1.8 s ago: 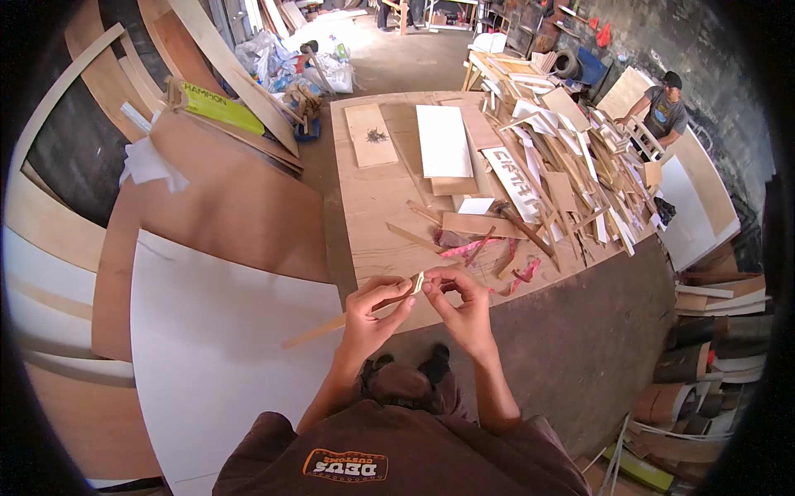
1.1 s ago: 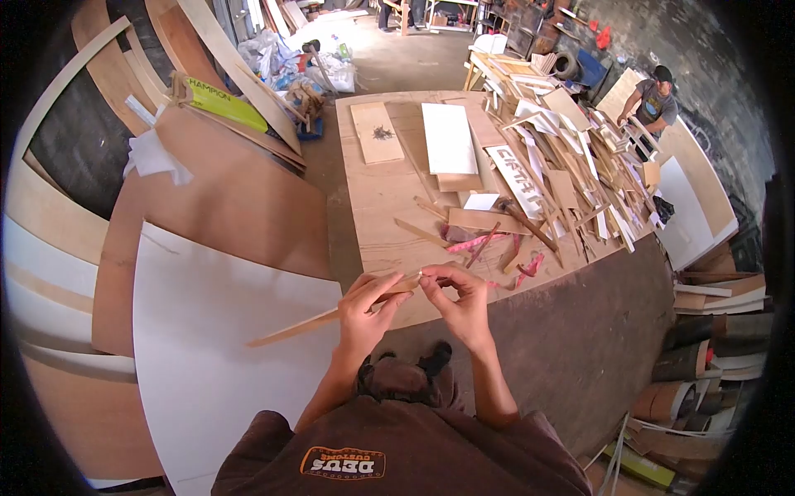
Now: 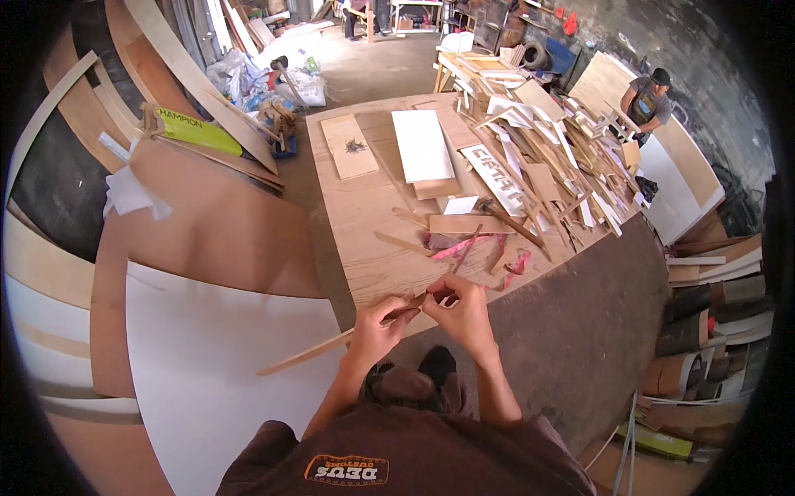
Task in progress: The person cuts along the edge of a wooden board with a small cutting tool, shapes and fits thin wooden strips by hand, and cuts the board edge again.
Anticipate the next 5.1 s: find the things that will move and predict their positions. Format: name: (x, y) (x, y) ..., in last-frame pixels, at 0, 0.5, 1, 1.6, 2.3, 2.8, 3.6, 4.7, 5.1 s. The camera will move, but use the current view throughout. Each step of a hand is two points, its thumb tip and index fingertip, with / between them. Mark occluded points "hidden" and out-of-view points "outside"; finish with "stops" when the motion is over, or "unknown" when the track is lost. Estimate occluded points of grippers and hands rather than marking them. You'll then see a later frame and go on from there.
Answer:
thin light wooden strip: (343, 339) (378, 301) (401, 278) (402, 251) (312, 281) (340, 303) (411, 271) (393, 279) (396, 286)
reddish hacksaw blade: (467, 249) (467, 249) (462, 258) (467, 224) (413, 245) (446, 279) (503, 299) (449, 343) (461, 351)
left hand: (414, 311)/(412, 300) (440, 281)/(441, 272) (437, 249)/(434, 246) (447, 224)/(441, 219) (378, 255)/(374, 242) (411, 280)/(409, 266) (479, 277)/(483, 265) (455, 319)/(460, 313) (454, 328)/(465, 321)
right hand: (428, 297)/(432, 292) (453, 267)/(457, 264) (465, 253)/(470, 255) (467, 218)/(464, 220) (422, 233)/(405, 246) (451, 266)/(441, 266) (513, 287)/(506, 281) (462, 337)/(464, 331) (466, 345)/(470, 344)

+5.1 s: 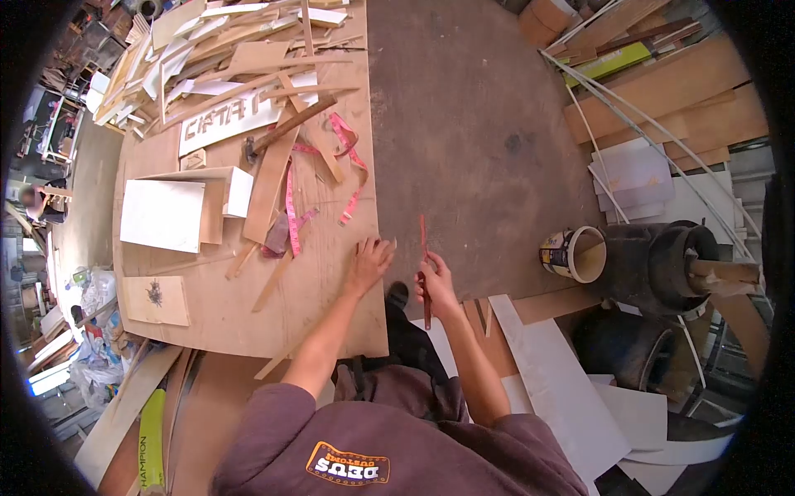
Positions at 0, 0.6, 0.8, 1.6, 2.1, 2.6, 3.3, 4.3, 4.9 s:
reddish hacksaw blade: (425, 272) (404, 243) (397, 239) (395, 247) (395, 242) (391, 232) (394, 231) (395, 258) (393, 232)
right hand: (421, 265)/(421, 255) (402, 256)/(404, 243) (397, 253)/(398, 242) (395, 261)/(401, 244) (394, 267)/(401, 267) (392, 253)/(397, 253) (394, 261)/(400, 258) (395, 282)/(400, 280) (393, 257)/(397, 256)

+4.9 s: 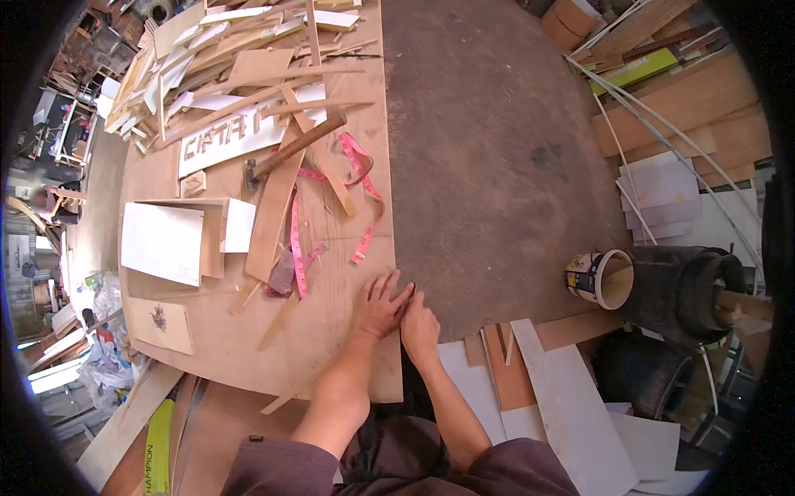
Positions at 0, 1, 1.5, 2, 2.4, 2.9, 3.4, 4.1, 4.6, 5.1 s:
reddish hacksaw blade: (411, 275) (412, 272) (416, 305) (413, 274) (413, 274) (418, 317) (412, 277) (414, 281) (416, 310) (412, 278)
right hand: (411, 304)/(416, 302) (413, 310)/(418, 305) (413, 331)/(418, 325) (406, 302)/(417, 296) (412, 308)/(419, 302) (414, 340)/(420, 335) (412, 306)/(418, 301) (415, 309)/(420, 305) (414, 327)/(418, 328) (415, 304)/(419, 302)

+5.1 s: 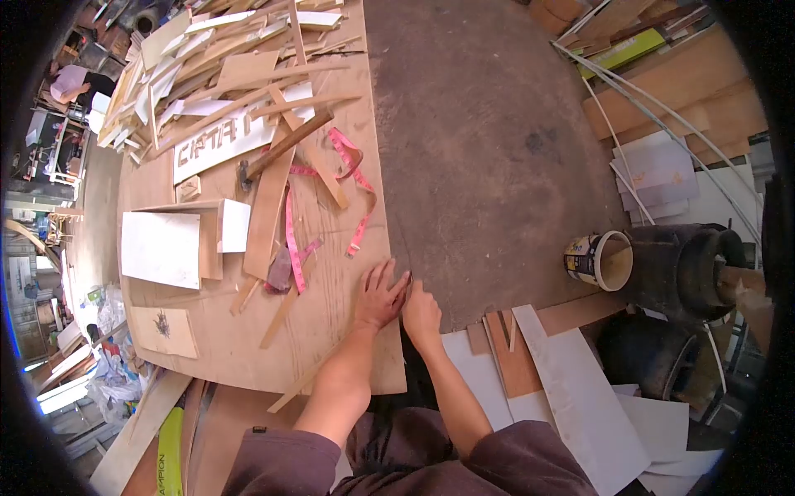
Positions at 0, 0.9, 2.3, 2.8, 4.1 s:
reddish hacksaw blade: (407, 267) (414, 305) (411, 278) (413, 306) (413, 274)
right hand: (412, 292)/(416, 290) (411, 328)/(417, 325) (409, 299)/(414, 306) (411, 318)/(415, 326) (420, 310)/(425, 287)

